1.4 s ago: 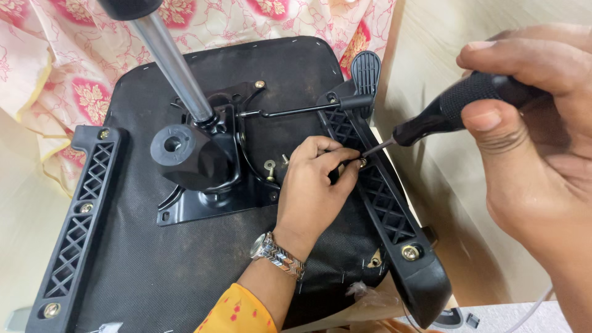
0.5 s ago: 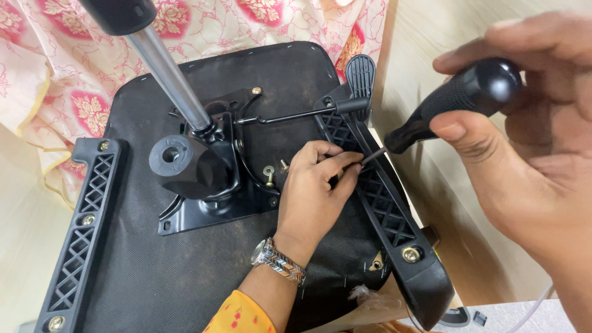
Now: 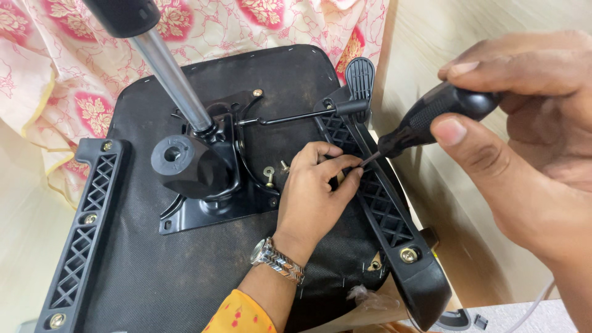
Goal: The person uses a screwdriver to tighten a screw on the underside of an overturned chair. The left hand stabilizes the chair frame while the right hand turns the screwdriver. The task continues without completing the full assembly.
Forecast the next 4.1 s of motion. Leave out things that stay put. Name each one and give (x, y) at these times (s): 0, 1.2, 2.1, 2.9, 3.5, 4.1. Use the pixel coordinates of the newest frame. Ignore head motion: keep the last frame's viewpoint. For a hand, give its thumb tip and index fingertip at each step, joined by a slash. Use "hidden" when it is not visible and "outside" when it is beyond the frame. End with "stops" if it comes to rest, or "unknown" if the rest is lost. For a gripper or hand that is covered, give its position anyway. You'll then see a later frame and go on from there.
black-handled screwdriver: (429, 118) (441, 138) (423, 137) (425, 150) (417, 129) (413, 129)
right hand: (439, 130)/(473, 85) (408, 167)/(428, 102) (394, 168)/(415, 101) (404, 172)/(418, 120) (415, 152)/(428, 87) (420, 152)/(426, 90)

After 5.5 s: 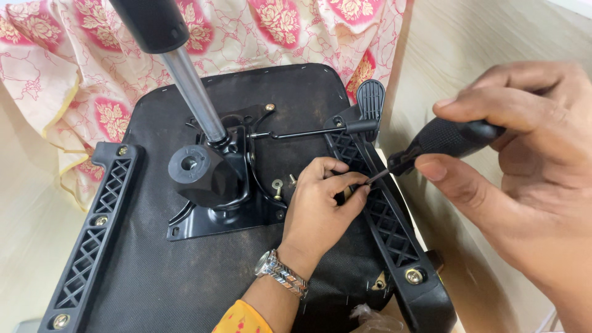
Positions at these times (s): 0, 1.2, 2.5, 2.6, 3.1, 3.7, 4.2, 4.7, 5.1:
black-handled screwdriver: (437, 142) (430, 144) (425, 142) (427, 145) (425, 148) (432, 166) (430, 171) (431, 172) (426, 176)
right hand: (425, 162)/(451, 112) (440, 166)/(451, 108) (445, 157)/(446, 105) (432, 169)/(447, 109) (446, 165)/(450, 118) (424, 196)/(456, 154) (453, 187)/(455, 161) (421, 200)/(440, 156) (443, 201)/(442, 171)

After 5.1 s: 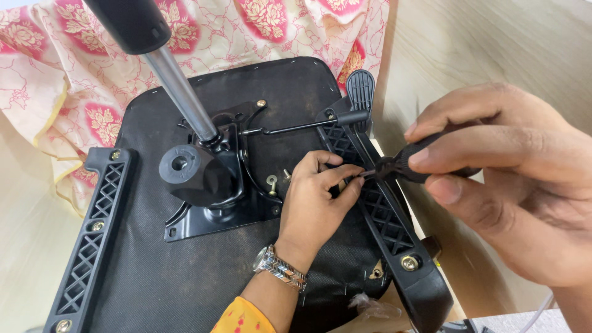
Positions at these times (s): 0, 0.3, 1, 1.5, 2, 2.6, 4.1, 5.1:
black-handled screwdriver: (413, 162) (415, 158) (429, 132) (417, 175) (417, 163) (417, 159) (421, 138) (412, 151)
right hand: (431, 186)/(428, 156) (406, 182)/(426, 139) (418, 154)/(430, 103) (418, 193)/(414, 153) (439, 184)/(431, 141) (435, 171)/(435, 143) (422, 158)/(442, 110) (436, 165)/(430, 130)

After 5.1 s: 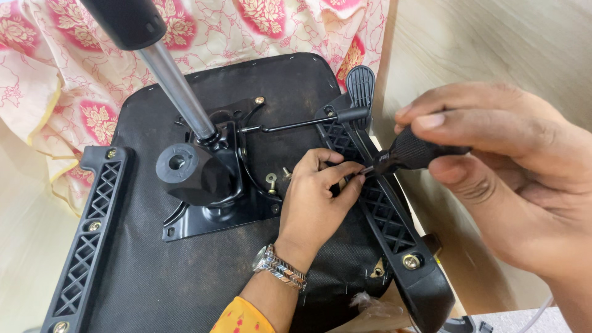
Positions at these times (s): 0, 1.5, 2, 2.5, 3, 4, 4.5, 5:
black-handled screwdriver: (413, 150) (416, 153) (417, 150) (426, 143) stops
right hand: (439, 164)/(432, 129) (422, 174)/(438, 138) (415, 179)/(441, 143) (449, 160)/(456, 121) (424, 171)/(446, 135) (422, 165)/(444, 131) (441, 157)/(449, 118) (433, 156)/(448, 134)

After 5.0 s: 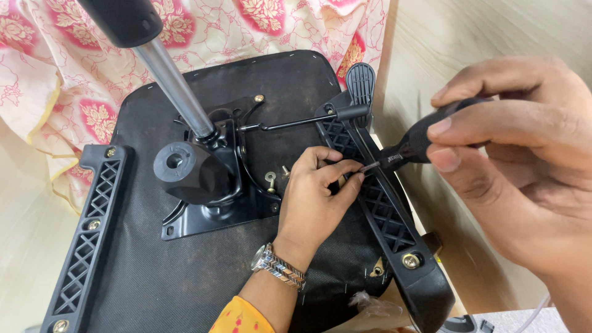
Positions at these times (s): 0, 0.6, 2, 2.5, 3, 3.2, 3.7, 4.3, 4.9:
black-handled screwdriver: (421, 141) (427, 151) (428, 153) (428, 131) (419, 140) (420, 141) (431, 163) (428, 142) (403, 127)
right hand: (431, 154)/(446, 132) (452, 155)/(443, 134) (441, 169)/(448, 141) (433, 144)/(449, 105) (444, 146)/(437, 115) (439, 142)/(429, 102) (421, 189)/(420, 138) (420, 162)/(435, 119) (422, 137)/(408, 99)

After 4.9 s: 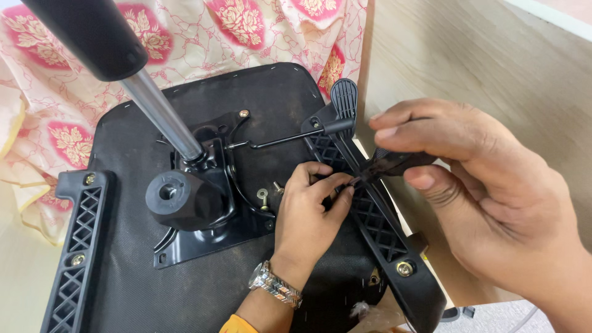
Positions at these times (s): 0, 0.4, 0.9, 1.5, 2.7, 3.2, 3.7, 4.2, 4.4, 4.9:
black-handled screwdriver: (392, 162) (393, 160) (404, 139) (405, 135) (390, 113) (388, 129) (396, 141) (400, 176) (406, 175) (409, 189)
right hand: (410, 171)/(396, 137) (403, 182)/(390, 137) (425, 128)/(415, 121) (407, 150)/(400, 140) (377, 112)/(375, 90) (392, 141)/(389, 128) (371, 134)/(355, 121) (402, 206)/(395, 207) (417, 202)/(405, 205) (424, 225)/(418, 202)

